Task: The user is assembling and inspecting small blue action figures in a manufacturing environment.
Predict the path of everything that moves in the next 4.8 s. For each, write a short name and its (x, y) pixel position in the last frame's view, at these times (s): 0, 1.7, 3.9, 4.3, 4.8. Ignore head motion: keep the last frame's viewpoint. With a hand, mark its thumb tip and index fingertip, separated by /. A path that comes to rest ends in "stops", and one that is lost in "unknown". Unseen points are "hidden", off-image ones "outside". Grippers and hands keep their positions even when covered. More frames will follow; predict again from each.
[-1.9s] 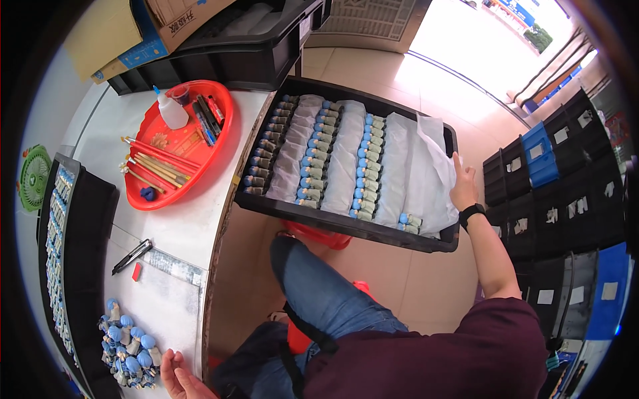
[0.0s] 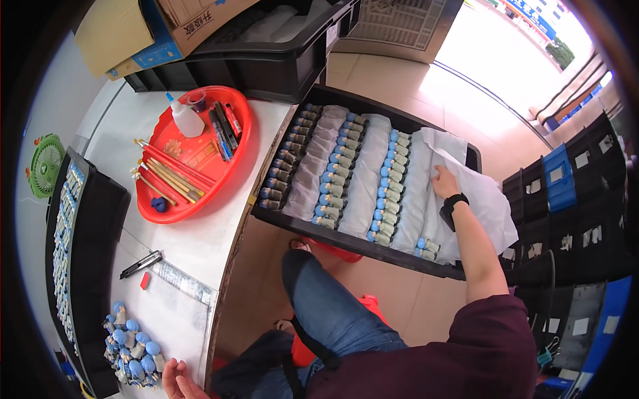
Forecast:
white foam sheet: (472, 195) (464, 211) hidden (423, 270) (423, 270)
left hand: (178, 379)/(169, 365) (173, 378)/(167, 365) (197, 350)/(191, 340) (183, 395)/(181, 389) (132, 364)/(124, 357)
right hand: (435, 178)/(435, 167) (481, 181)/(484, 165) (206, 299)/(198, 287) (175, 345)/(169, 340) (182, 358)/(176, 351)

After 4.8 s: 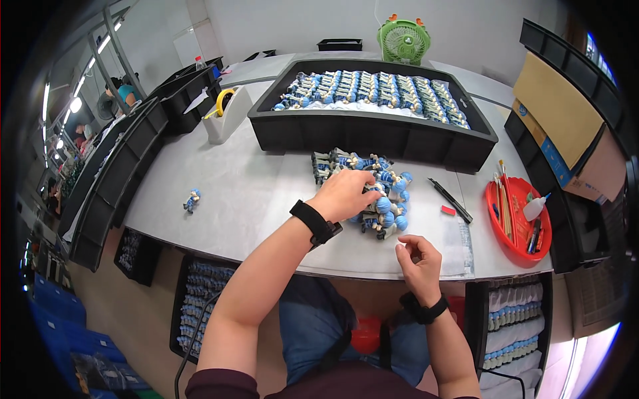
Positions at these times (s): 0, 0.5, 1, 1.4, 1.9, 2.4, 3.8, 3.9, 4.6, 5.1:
blue-haired figurine: (371, 189) (395, 229) (391, 236) (390, 241) (389, 241) (389, 242) (394, 253) (395, 253) (396, 252) (406, 247)
left hand: (375, 193)/(371, 181) (391, 244)/(388, 220) (388, 246)/(382, 230) (384, 248)/(380, 227) (383, 254)/(379, 226) (386, 255)/(380, 228) (395, 267)/(389, 240) unknown
right hand: (399, 248)/(401, 241) (392, 262)/(398, 241) (402, 253)/(395, 241) (398, 258)/(395, 246) (397, 261)/(396, 245) (400, 259)/(396, 248) (406, 254)/(406, 240) (405, 254)/(407, 240) (406, 253)/(408, 242) (416, 249)/(417, 238)

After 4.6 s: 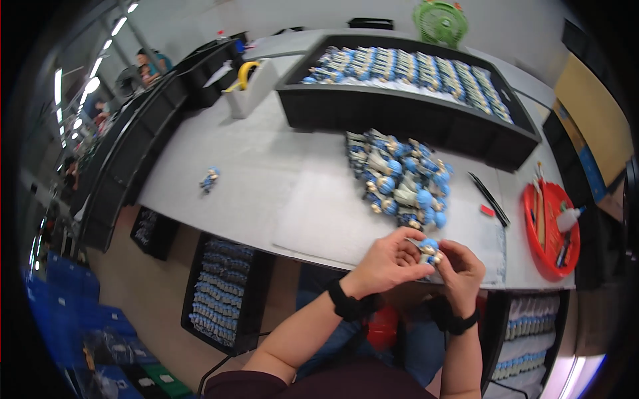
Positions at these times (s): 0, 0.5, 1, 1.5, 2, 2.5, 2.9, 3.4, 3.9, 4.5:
blue-haired figurine: (429, 253) (440, 248) (440, 249) (426, 251) (427, 257) (430, 256) (438, 255) (235, 168) (228, 174) (220, 181)
left hand: (428, 272)/(427, 240) (436, 266)/(433, 240) (437, 267)/(433, 241) (424, 270)/(422, 239) (425, 274)/(425, 242) (428, 273)/(429, 241) (430, 272)/(435, 244) (236, 178)/(230, 165) (241, 174)/(237, 164) (417, 212)/(433, 195)
right hand: (440, 255)/(443, 243) (449, 251)/(452, 239) (450, 250)/(451, 240) (438, 251)/(441, 241) (441, 256)/(443, 242) (442, 257)/(445, 241) (454, 251)/(454, 238) (450, 246)/(448, 235) (448, 249)/(446, 240) (437, 251)/(435, 242)

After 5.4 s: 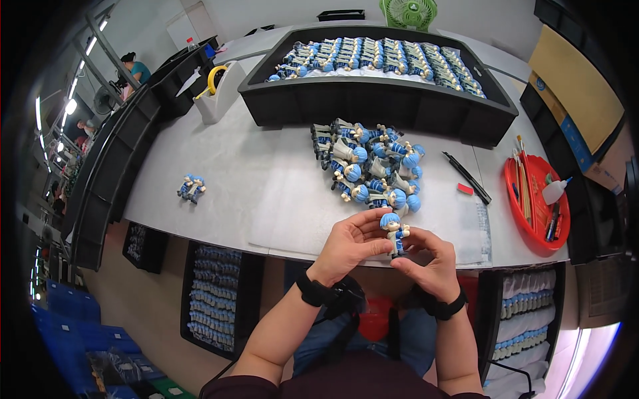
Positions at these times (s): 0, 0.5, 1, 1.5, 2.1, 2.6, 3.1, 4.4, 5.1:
blue-haired figurine: (393, 232) (393, 236) (395, 234) (395, 241) (526, 338) (484, 383) hidden hidden hidden
blue-haired figurine: (349, 153) (349, 153) (349, 153) (349, 153) (349, 153) (349, 153) (349, 153) (373, 223) (257, 179)
left hand: (389, 245)/(390, 211) (392, 248)/(393, 212) (395, 243)/(392, 214) (374, 244)/(382, 222) (351, 226)/(360, 211) (355, 222)/(361, 204) (392, 255)/(401, 240) (368, 225)/(369, 198) (262, 190)/(258, 165)
right hand: (392, 263)/(403, 230) (391, 266)/(402, 234) (394, 264)/(404, 236) (397, 259)/(399, 236) (516, 343)/(526, 332) (484, 387)/(487, 383) (491, 323)/(491, 315) (372, 253)/(383, 219) (376, 251)/(383, 219)

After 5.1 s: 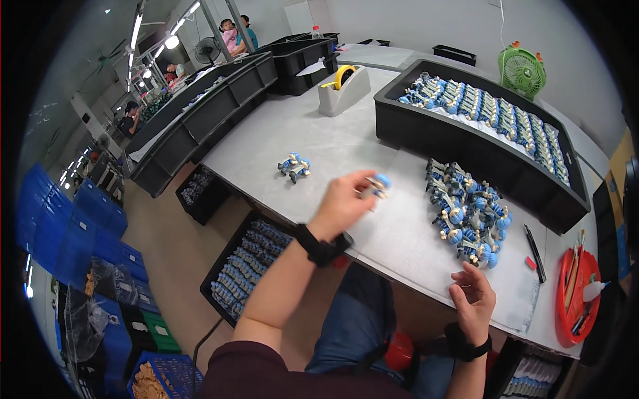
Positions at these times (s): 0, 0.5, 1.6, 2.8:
blue-haired figurine: (377, 188) (309, 168) (316, 176) (316, 176)
left hand: (373, 199)/(376, 175) (314, 172)/(314, 161) (454, 270)/(456, 245) (450, 261)/(456, 251)
right hand: (450, 288)/(465, 264) (446, 285)/(455, 266) (451, 285)/(462, 261) (462, 283)/(466, 265)

